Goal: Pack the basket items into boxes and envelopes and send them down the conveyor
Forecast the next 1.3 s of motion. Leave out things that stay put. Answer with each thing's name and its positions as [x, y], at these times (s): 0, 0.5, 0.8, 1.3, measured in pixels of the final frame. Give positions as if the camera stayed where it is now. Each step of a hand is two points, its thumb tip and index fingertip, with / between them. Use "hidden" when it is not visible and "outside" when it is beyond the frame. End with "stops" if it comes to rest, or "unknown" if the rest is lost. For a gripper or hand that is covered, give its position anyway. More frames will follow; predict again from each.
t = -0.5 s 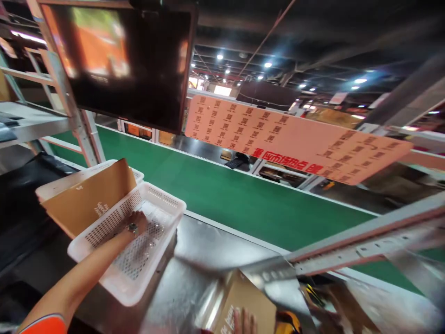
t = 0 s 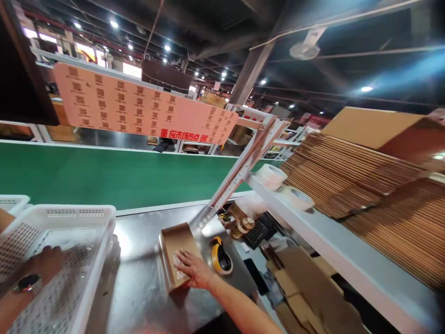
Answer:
white shipping label: hidden [113, 248] [195, 302] [210, 275]
right hand: [184, 289]/[174, 266] [178, 286]/[174, 270] [200, 301]/[195, 305] [232, 286]/[219, 290]

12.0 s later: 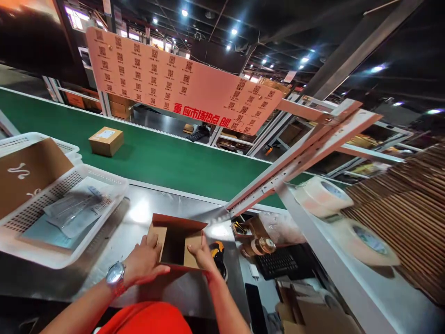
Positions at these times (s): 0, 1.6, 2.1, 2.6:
yellow tape dispenser: [218, 258] [222, 244] [190, 254] hidden
larger brown cardboard box: [177, 244] [175, 262] [173, 268] [171, 274]
left hand: [165, 249]/[153, 226] [163, 237]/[164, 236] unknown
right hand: [188, 246]/[194, 229] [228, 247]/[228, 235] [203, 249]/[196, 246] unknown

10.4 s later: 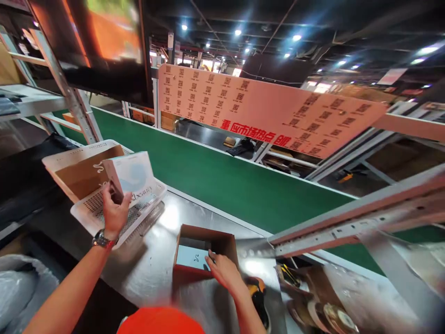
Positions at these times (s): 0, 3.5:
larger brown cardboard box: [205, 257] [181, 244]
pale product box with lettering: [131, 178] [183, 245]
left hand: [131, 192]/[112, 181] [149, 183]/[153, 184]
right hand: [207, 255]/[208, 251] [189, 224]/[191, 219]

